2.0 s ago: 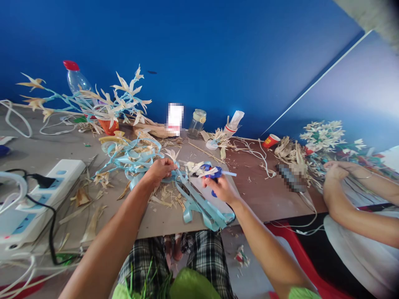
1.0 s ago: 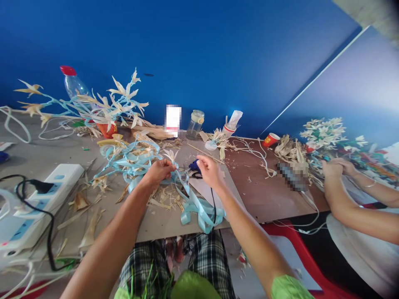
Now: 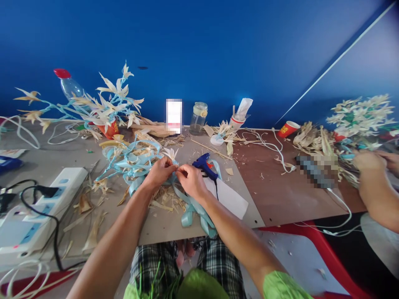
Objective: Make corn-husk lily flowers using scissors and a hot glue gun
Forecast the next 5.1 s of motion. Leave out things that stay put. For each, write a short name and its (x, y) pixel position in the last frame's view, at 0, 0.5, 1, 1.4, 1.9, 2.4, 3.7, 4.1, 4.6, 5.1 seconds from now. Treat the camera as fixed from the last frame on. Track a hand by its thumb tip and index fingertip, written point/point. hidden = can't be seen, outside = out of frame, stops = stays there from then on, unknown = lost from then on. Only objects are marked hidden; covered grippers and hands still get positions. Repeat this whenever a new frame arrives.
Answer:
corn-husk lily flower: hidden hidden hidden hidden hidden hidden hidden (230, 125) (193, 148) (187, 152)
right hand: (177, 172)/(177, 175) (180, 172)/(179, 176) (182, 163)/(182, 173) (183, 162)/(185, 172) (183, 162)/(183, 171) (196, 152)/(193, 149) unknown

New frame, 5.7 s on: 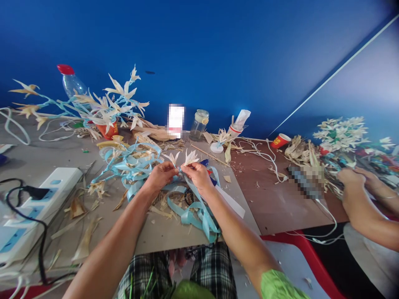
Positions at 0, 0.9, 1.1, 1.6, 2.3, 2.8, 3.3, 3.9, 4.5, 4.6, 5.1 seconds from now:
corn-husk lily on ribbon-wrapped stem: (173, 159) (175, 158) (175, 158) (178, 158) (173, 154) (177, 156) (182, 161) (189, 168) (181, 155) (180, 152) (174, 153)
corn-husk lily flower: (190, 158) (190, 159) (190, 158) (192, 160) (187, 157) (191, 162) (189, 167) (202, 178) (191, 162) (190, 158) (189, 156)
left hand: (182, 169)/(174, 172) (184, 170)/(176, 171) (183, 169)/(175, 171) (183, 170)/(175, 171) (178, 166)/(172, 168) (179, 169)/(175, 171) (183, 175)/(179, 176) (186, 181)/(184, 182) (180, 169)/(180, 167) stops
right hand: (182, 167)/(182, 168) (183, 167)/(183, 169) (183, 167)/(183, 170) (182, 168)/(183, 170) (183, 171)/(184, 182) (184, 178)/(190, 187) (190, 166)/(193, 171) (192, 165)/(199, 167) (181, 173)/(187, 179) (184, 174)/(188, 182) (186, 176)/(189, 187)

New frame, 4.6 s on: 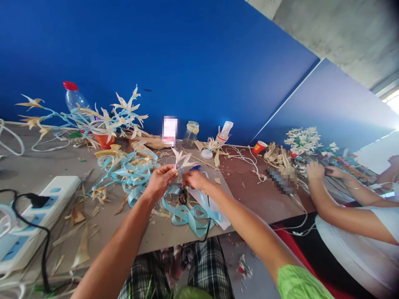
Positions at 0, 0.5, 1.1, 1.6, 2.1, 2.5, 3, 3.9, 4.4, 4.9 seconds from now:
corn-husk lily on ribbon-wrapped stem: (178, 157) (173, 158) (173, 159) (171, 160) (172, 159) (173, 162) (173, 162) (171, 160) (176, 159) (169, 158)
left hand: (178, 170)/(178, 169) (177, 171)/(178, 170) (179, 171)/(176, 177) (179, 169)/(175, 175) (179, 171)/(177, 175) (180, 173)/(176, 178) (181, 173)/(175, 181) (181, 174)/(177, 176) (181, 173)/(174, 167) (176, 171)/(169, 166)
right hand: (181, 177)/(184, 185) (183, 179)/(186, 188) (188, 177)/(185, 176) (176, 173)/(177, 173) (173, 175)/(175, 178) (175, 180)/(178, 181) (178, 173)/(178, 173) (179, 171)/(179, 171) (181, 171)/(181, 170) (209, 173)/(208, 173)

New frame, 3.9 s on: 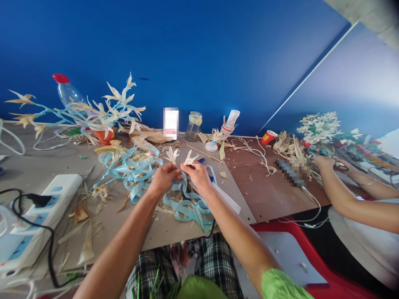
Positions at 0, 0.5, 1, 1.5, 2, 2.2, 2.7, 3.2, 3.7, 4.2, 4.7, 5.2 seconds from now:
blue hot glue gun: (203, 164) (203, 164) (203, 164) (201, 169) (236, 163) (226, 172) (208, 169) (209, 169) (209, 170) (208, 170) (206, 171) (210, 169)
corn-husk lily on ribbon-wrapped stem: (172, 155) (176, 154) (170, 153) (170, 152) (168, 151) (167, 150) stops
corn-husk lily flower: (190, 159) (192, 159) (186, 155) (188, 155) (185, 154) stops
left hand: (182, 170)/(179, 172) (182, 169)/(175, 162) (177, 167)/(170, 161) (177, 167)/(170, 162) (177, 166)/(170, 161) (176, 165)/(169, 162) stops
right hand: (181, 167)/(181, 166) (182, 167)/(182, 166) (213, 167)/(212, 167) (200, 177)/(203, 166) (218, 166)/(213, 162) (208, 177)/(203, 175) (196, 180)/(193, 180) (196, 179)/(194, 180) (197, 179)/(196, 181) (197, 179)/(196, 181) (197, 179)/(195, 181) (200, 177)/(197, 179)

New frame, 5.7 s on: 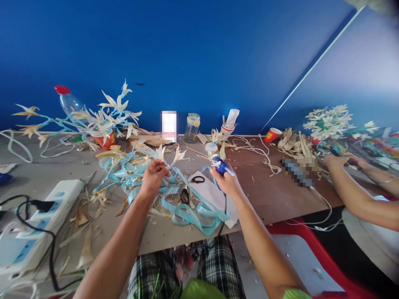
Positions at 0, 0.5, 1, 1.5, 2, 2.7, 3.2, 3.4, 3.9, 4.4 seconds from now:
corn-husk lily on ribbon-wrapped stem: (160, 154) (162, 153) (162, 154) (164, 155) (168, 156) (167, 158) (167, 158) (162, 159) (167, 156) (168, 158)
light blue ribbon strip: (193, 213) (194, 213) (184, 214) stops
left hand: (171, 167)/(163, 165) (172, 167)/(165, 165) (172, 168)/(164, 165) (173, 168)/(169, 167) (175, 169)/(174, 168) (175, 169)/(174, 174) (174, 171)/(171, 170) (176, 169)/(173, 172) (176, 170)/(176, 169) (174, 171)/(168, 176)

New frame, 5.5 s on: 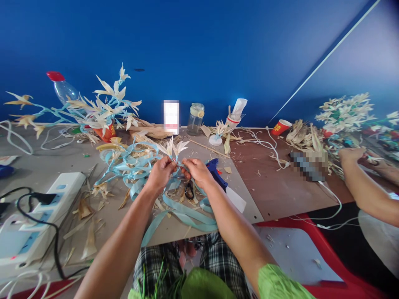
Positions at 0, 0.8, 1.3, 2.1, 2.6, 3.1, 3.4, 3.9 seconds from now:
corn-husk lily on ribbon-wrapped stem: (170, 149) (166, 149) (172, 149) (177, 153) (172, 153) (181, 166) (180, 165) (189, 165)
corn-husk lily flower: (180, 148) (179, 148) (188, 153) (195, 153) (192, 150) (197, 155) (198, 155) hidden
light blue ribbon strip: (188, 214) (189, 216) (188, 217) (187, 217) (188, 217) (194, 216) (196, 218) (199, 218)
left hand: (177, 162)/(174, 167) (178, 166)/(175, 166) (179, 165)/(179, 168) (182, 167)/(183, 170) (184, 168)/(184, 171) (182, 171)/(186, 171) (183, 171)/(186, 172) (188, 175)/(190, 176)
right hand: (181, 158)/(183, 168) (184, 171)/(184, 172) (179, 174)/(181, 169) (183, 161)/(183, 164) (184, 162)/(185, 166) (184, 167)/(188, 166) (188, 170)/(190, 168) (204, 179)/(199, 169)

